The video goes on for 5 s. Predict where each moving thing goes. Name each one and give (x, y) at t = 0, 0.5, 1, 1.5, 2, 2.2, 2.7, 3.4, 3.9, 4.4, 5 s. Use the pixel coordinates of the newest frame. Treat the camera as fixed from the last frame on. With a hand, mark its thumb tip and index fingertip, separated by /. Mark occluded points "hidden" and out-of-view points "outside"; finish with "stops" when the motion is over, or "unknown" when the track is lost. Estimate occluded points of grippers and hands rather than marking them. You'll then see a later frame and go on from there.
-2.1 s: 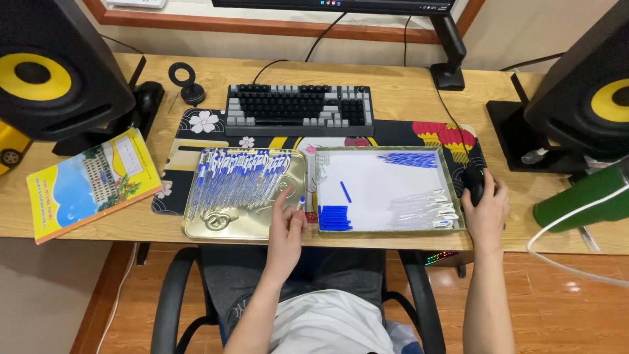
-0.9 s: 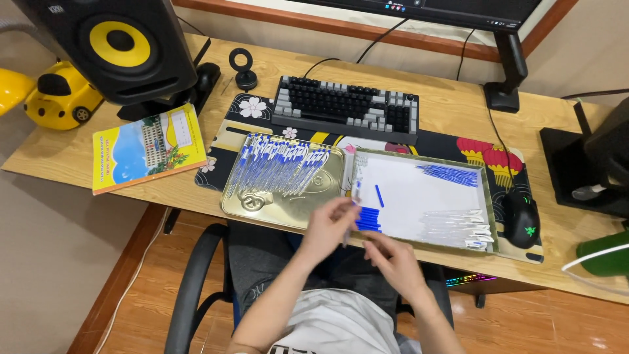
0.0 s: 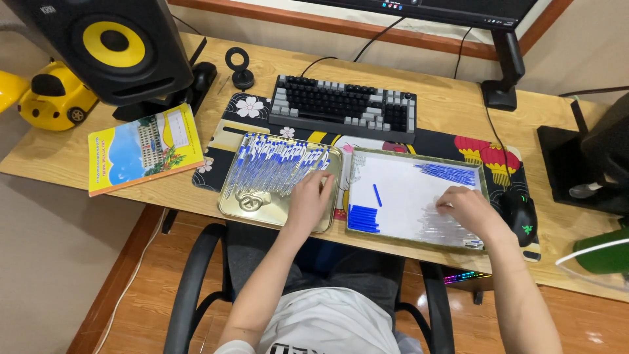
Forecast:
clear pen barrel with white clip: hidden (355, 234) (331, 210) (332, 212) (334, 219) (333, 220) (331, 218) (333, 219) (332, 207) (332, 205) (344, 209)
black computer mouse: (520, 217) (520, 217) (520, 217) (508, 205) (500, 210) (513, 209) (504, 211) (503, 206) (503, 218) stops
left hand: (335, 179)/(332, 179) (364, 221)/(373, 226) (333, 218)/(333, 211) (333, 221)/(334, 217) (335, 229)/(337, 223) (335, 229)/(338, 223) (330, 223)/(334, 217) (333, 222)/(339, 215) (337, 213)/(334, 204) (336, 212)/(334, 202) (353, 213)/(351, 207)
right hand: (440, 209)/(438, 207) (365, 248)/(356, 239) (412, 191)/(413, 185) (500, 207)/(519, 188) (488, 214)/(501, 197) (503, 213)/(527, 198) (493, 216)/(513, 200) (512, 201)/(510, 195) (368, 185)/(364, 181) (361, 180)/(355, 175) (362, 206)/(359, 203)

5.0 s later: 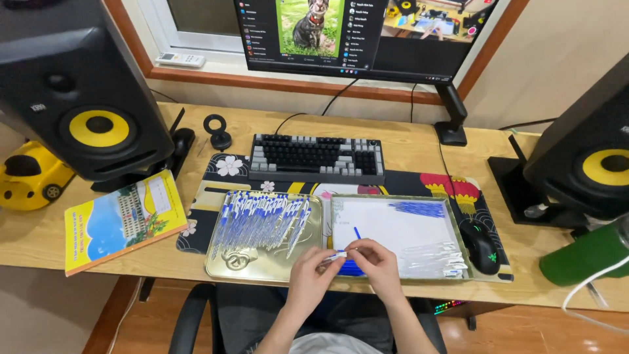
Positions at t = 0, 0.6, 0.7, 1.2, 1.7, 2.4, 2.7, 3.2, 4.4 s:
clear pen barrel with white clip: (334, 257) (330, 262) (331, 260) (332, 255) (327, 264) (325, 276) (327, 266) (324, 261) (336, 260)
left hand: (343, 260)/(340, 254) (343, 265)/(338, 258) (343, 263)/(338, 255) (342, 256)/(339, 251) (338, 266)/(335, 259) (337, 273)/(334, 267) (339, 272)/(337, 265) (333, 262)/(333, 256) (354, 260)/(342, 257)
right hand: (351, 253)/(347, 249) (346, 258)/(344, 254) (346, 256)/(340, 251) (455, 279)/(445, 242) unknown

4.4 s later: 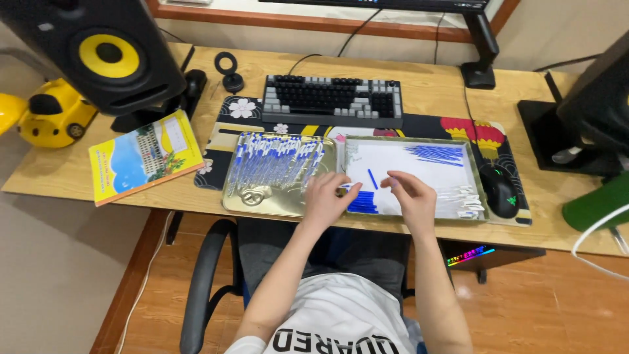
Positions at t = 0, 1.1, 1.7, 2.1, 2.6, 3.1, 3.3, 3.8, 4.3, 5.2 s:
clear pen barrel with white clip: (344, 187) (352, 183) (341, 185) (339, 185) (344, 188) (351, 189) (350, 190) (350, 190) (356, 193) (355, 192)
short blue pen tube: (372, 179) (372, 179) (372, 179) (374, 175) (369, 184) (371, 181) (371, 184) (372, 184) (366, 187) (356, 192)
left hand: (362, 186)/(351, 185) (360, 187)/(360, 179) (352, 184)/(352, 177) (350, 185)/(349, 179) (354, 189)/(352, 184) (358, 192)/(359, 186) (358, 193)/(359, 184) (356, 193)/(355, 185) (363, 196)/(364, 191) (360, 197)/(355, 187)
right hand: (390, 179)/(389, 170) (365, 179)/(365, 177) (377, 177)/(377, 173) (373, 180)/(373, 174) (362, 188)/(358, 181) (362, 186)/(360, 180) (361, 188)/(361, 183) (383, 175)/(383, 154) (367, 181)/(371, 149) (397, 177)/(392, 144)

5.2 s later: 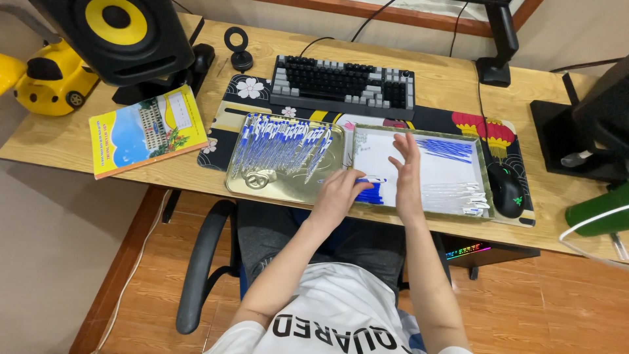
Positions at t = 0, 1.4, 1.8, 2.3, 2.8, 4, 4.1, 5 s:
clear pen barrel with white clip: (366, 181) (331, 140) hidden hidden hidden hidden hidden hidden
clear pen barrel with white clip: hidden hidden hidden (404, 162) (335, 157) (359, 178) (359, 177) (355, 175)
left hand: (370, 187)/(365, 176) (336, 140)/(331, 143) (348, 149)/(344, 153) (372, 160)/(374, 182) (343, 162)/(343, 165) (366, 182)/(365, 175) stops
right hand: (412, 168)/(407, 134) (441, 174)/(437, 174) (441, 188)/(440, 181) (406, 173)/(405, 166) (372, 154)/(368, 148) (374, 172)/(371, 165) (374, 172)/(371, 166) (443, 155)/(445, 151)

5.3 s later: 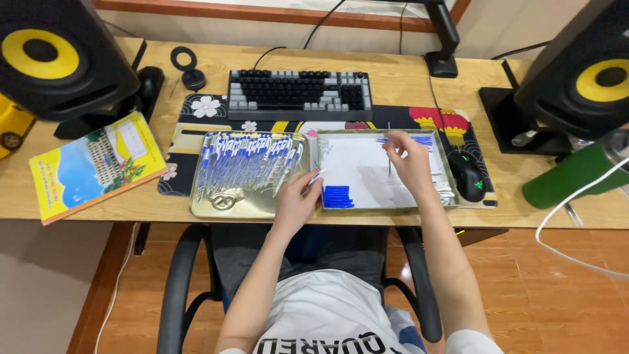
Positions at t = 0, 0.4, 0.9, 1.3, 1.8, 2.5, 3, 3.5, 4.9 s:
short blue pen tube: hidden hidden hidden hidden hidden (335, 180) (343, 167) (339, 170) (317, 175)
thin blue ink refill: (390, 160) (345, 163) (353, 154) (329, 165) hidden hidden hidden hidden hidden
right hand: (388, 147)/(385, 136) (345, 160)/(338, 150) (341, 160)/(337, 157) (332, 177)/(330, 175) (343, 189)/(339, 187) (331, 181)/(329, 178) (347, 166)/(344, 159) (339, 169)/(336, 163) (381, 161)/(369, 130)

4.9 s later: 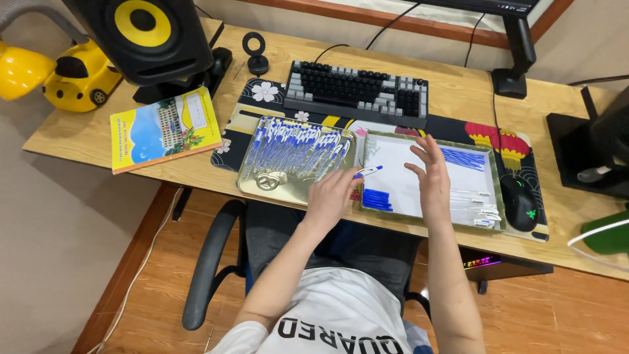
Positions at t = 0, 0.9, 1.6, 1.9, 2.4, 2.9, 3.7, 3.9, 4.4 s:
clear pen barrel with white clip: (362, 174) (372, 183) (341, 160) (343, 149) hidden hidden hidden hidden hidden
clear pen barrel with white clip: hidden hidden hidden hidden hidden (324, 161) (365, 175) stops
short blue pen tube: (368, 172) (374, 183) hidden hidden hidden hidden hidden hidden hidden
left hand: (362, 182)/(361, 169) (373, 191)/(369, 180) (349, 168)/(338, 169) (345, 164)/(338, 156) (363, 153)/(354, 161) (333, 155)/(341, 161) (369, 180)/(370, 169) stops
right hand: (438, 168)/(428, 137) (427, 177)/(421, 134) (460, 163)/(468, 138) (466, 156)/(473, 137) (441, 183)/(440, 179) (385, 163)/(379, 151) (398, 175)/(392, 154) (396, 180)/(390, 161) (413, 165)/(408, 150)

